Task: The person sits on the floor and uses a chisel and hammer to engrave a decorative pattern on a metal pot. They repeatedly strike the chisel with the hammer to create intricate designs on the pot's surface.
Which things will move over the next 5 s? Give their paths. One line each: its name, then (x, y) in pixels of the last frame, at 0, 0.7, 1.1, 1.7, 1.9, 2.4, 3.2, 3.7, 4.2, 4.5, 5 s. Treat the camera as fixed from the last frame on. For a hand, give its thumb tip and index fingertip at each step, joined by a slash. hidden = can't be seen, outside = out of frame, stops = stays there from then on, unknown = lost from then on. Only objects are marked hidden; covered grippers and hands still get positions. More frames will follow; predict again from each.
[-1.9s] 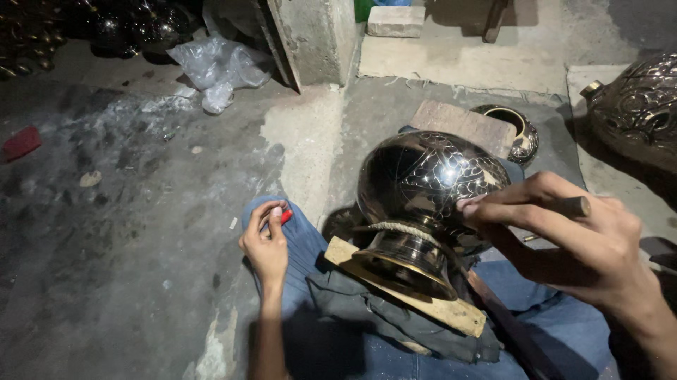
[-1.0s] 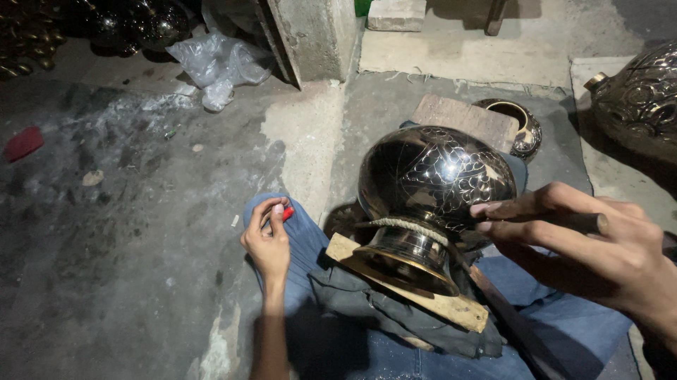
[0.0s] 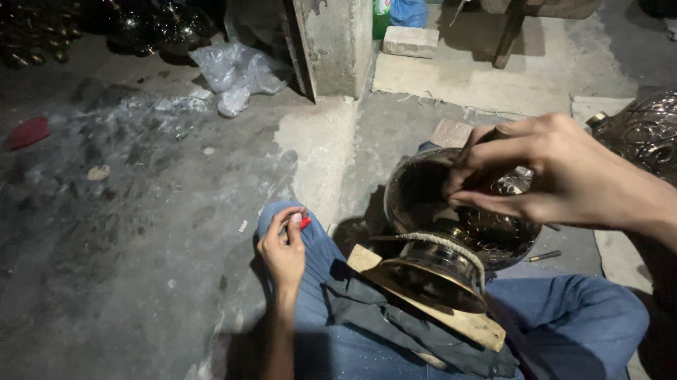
metal chisel: (481, 153) (481, 157) (480, 158) (495, 160) (502, 162) (518, 161) (548, 160) (569, 232) (574, 227) (564, 208) (482, 173)
wooden mallet stick: (524, 348) (524, 348) (524, 348) (524, 348) (524, 348) (524, 348) (490, 309) (608, 303) (667, 297) outside (644, 201)
engraved black metal pot with flared base: (455, 224) (448, 223) (446, 224) (444, 224) (445, 221) (463, 210) stops
small red lighter: (304, 222) (303, 220) (300, 223) (298, 224) (299, 220) (425, 213) hidden hidden hidden hidden (622, 266)
left hand: (296, 215)/(299, 209) (295, 213)/(298, 208) (294, 216)/(295, 210) (291, 219)/(292, 213) (291, 213)/(293, 207) (446, 262)/(464, 256) (535, 189)/(577, 160) (512, 218)/(600, 215) (507, 205)/(605, 210) (496, 194)/(593, 191) (491, 188)/(501, 171)
right hand: (473, 198)/(462, 191) (515, 209)/(457, 176) (517, 213)/(460, 185) (492, 218)/(466, 211) (485, 219)/(468, 210) (525, 344)/(507, 317) (492, 334)/(509, 309) (556, 305)/(578, 289) (611, 271)/outside (613, 264)/(666, 237) (577, 247)/(599, 218)

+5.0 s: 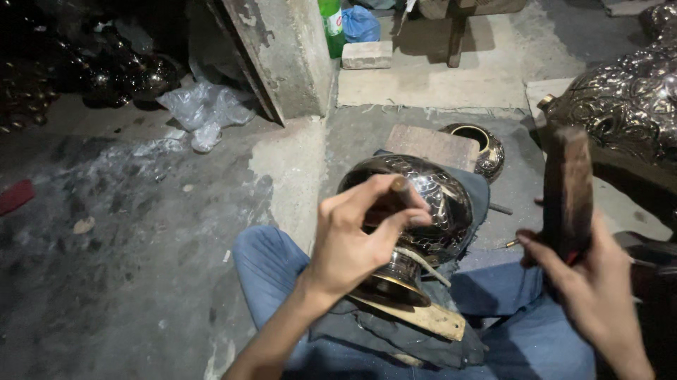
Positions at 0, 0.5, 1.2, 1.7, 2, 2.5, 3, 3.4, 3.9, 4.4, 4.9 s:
metal chisel: (405, 195) (412, 199) (449, 200) (479, 215) (486, 228) (492, 259) (506, 249) (501, 243) (452, 217) (468, 225) (484, 232)
wooden mallet stick: (568, 195) (580, 72) (540, 187) (639, 242) (627, 271) (569, 287) (599, 272) (594, 251) (628, 248) (532, 207) (616, 229)
left hand: (417, 207)/(420, 191) (417, 216)/(428, 192) (417, 221)/(457, 189) (435, 227)/(489, 205) (422, 239)/(506, 215) (435, 244)/(522, 242) (469, 244)/(529, 233) (441, 233)/(521, 226) (419, 229)/(446, 207) (413, 246)/(444, 217) (430, 237)/(497, 224)
right hand: (529, 245)/(545, 214) (541, 178)/(529, 111) (566, 187)/(548, 136) (582, 237)/(602, 198) (581, 254)/(597, 227) (549, 291)/(571, 256) (555, 251)/(566, 247) (578, 267)/(592, 225) (562, 233)/(576, 216) (570, 184)/(564, 148) (581, 275)/(574, 212)

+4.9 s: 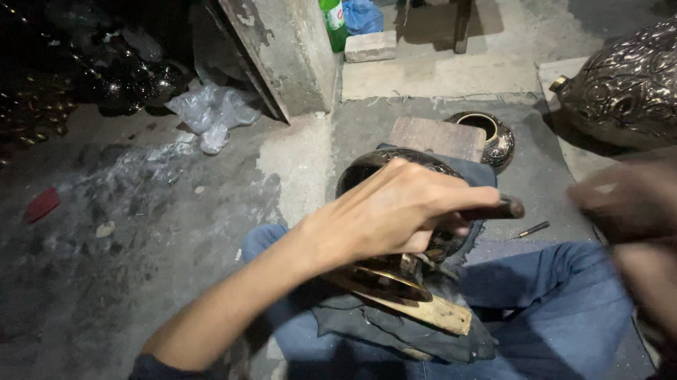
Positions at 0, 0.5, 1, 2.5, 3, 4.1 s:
metal chisel: (489, 210) (501, 228) (515, 233) (394, 198) (436, 209) hidden
wooden mallet stick: (629, 201) (568, 243) (578, 240) (604, 280) (632, 215) (466, 189)
left hand: (435, 218)/(501, 201) (436, 225)/(526, 214) (458, 229)/(530, 218) (407, 213)/(412, 190) (396, 221)/(435, 191) (404, 227)/(417, 225)
right hand: (596, 252)/(586, 187) (571, 270)/(573, 231) (560, 239)/(573, 221) (555, 289)/(578, 295) (584, 223)/(602, 205) (545, 163)/(520, 108)

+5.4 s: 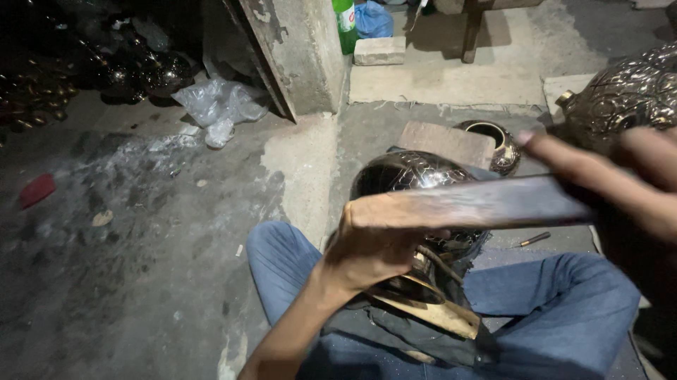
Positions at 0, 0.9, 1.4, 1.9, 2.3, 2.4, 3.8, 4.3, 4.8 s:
metal chisel: hidden (434, 215) (387, 211) (347, 207) (321, 205) (323, 209) (499, 210) (506, 232) (513, 257)
wooden mallet stick: (476, 206) (571, 141) (515, 194) (491, 213) (504, 272) (483, 292) (634, 253) (642, 258) (630, 297)
left hand: (414, 235)/(430, 217) (407, 229)/(432, 213) (414, 239)/(436, 221) (415, 229)/(424, 221) (341, 215)/(321, 195) (346, 226)/(326, 201) (437, 210)/(508, 189) (435, 221)/(517, 211) (471, 227)/(543, 237)
right hand: (580, 187)/(543, 139) (594, 170)/(559, 129) (593, 160)/(583, 127) (600, 226)/(572, 178) (467, 311)/(479, 271) (457, 314)/(467, 277) (588, 291)/(620, 251) (618, 274)/(633, 215) (572, 293)/(603, 272)

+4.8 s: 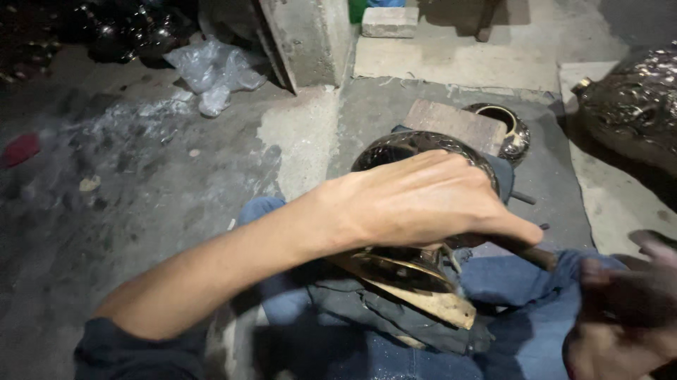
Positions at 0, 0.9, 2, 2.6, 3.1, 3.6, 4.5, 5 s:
metal chisel: (524, 250) (540, 238) (509, 202) (460, 186) (442, 178) (516, 191) (526, 226) (521, 221)
wooden mallet stick: (633, 296) (629, 270) outside (610, 104) (618, 263) (655, 250) (606, 244) (643, 284)
left hand: (481, 216)/(559, 231) (471, 211)/(553, 215) (450, 209)/(520, 184) (434, 208)/(462, 188) (449, 199)/(459, 168) (466, 200)/(523, 181) (441, 225)/(544, 208) (447, 208)/(535, 205)
right hand: (571, 287)/(608, 268) (598, 267)/(616, 265) (643, 209)/(662, 172) (633, 163)/(614, 99) (569, 287)/(590, 262) (584, 260)/(608, 241) (583, 255)/(611, 232) (591, 260)/(623, 236)

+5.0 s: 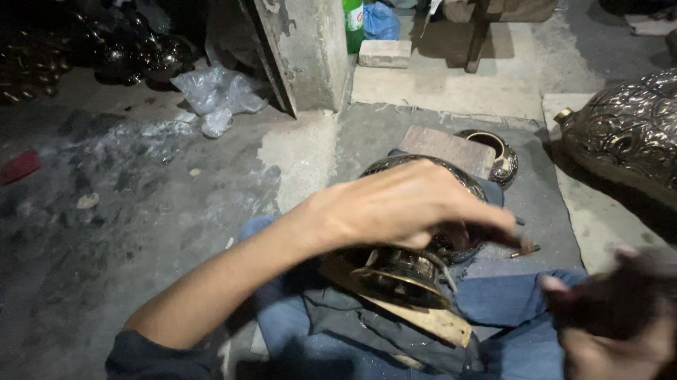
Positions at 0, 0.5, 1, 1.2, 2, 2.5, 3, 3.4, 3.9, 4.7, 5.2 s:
metal chisel: (502, 236) (502, 224) (482, 215) (472, 209) (477, 212) (497, 236) (496, 225) (493, 224) (473, 214) (422, 183) (430, 185)
wooden mallet stick: (619, 298) (640, 296) (636, 218) (640, 218) (656, 214) (645, 272) (657, 287) (581, 247) (565, 230) (559, 155) (408, 143)
left hand: (436, 225)/(514, 222) (433, 214)/(511, 203) (420, 218)/(489, 198) (432, 222)/(474, 195) (422, 222)/(483, 201) (425, 236)/(509, 216) (426, 220)/(504, 205) (423, 220)/(505, 205) (426, 212)/(479, 204) (436, 201)/(430, 178) (421, 223)/(443, 203)
right hand: (571, 275)/(598, 253) (582, 272)/(612, 243) (571, 253)/(598, 214) (568, 253)/(596, 212) (587, 265)/(622, 213) (572, 282)/(596, 222) (633, 249)/(655, 246) (580, 266)/(597, 206) (591, 274)/(581, 192) (580, 202)/(580, 129) (494, 138)/(411, 87)

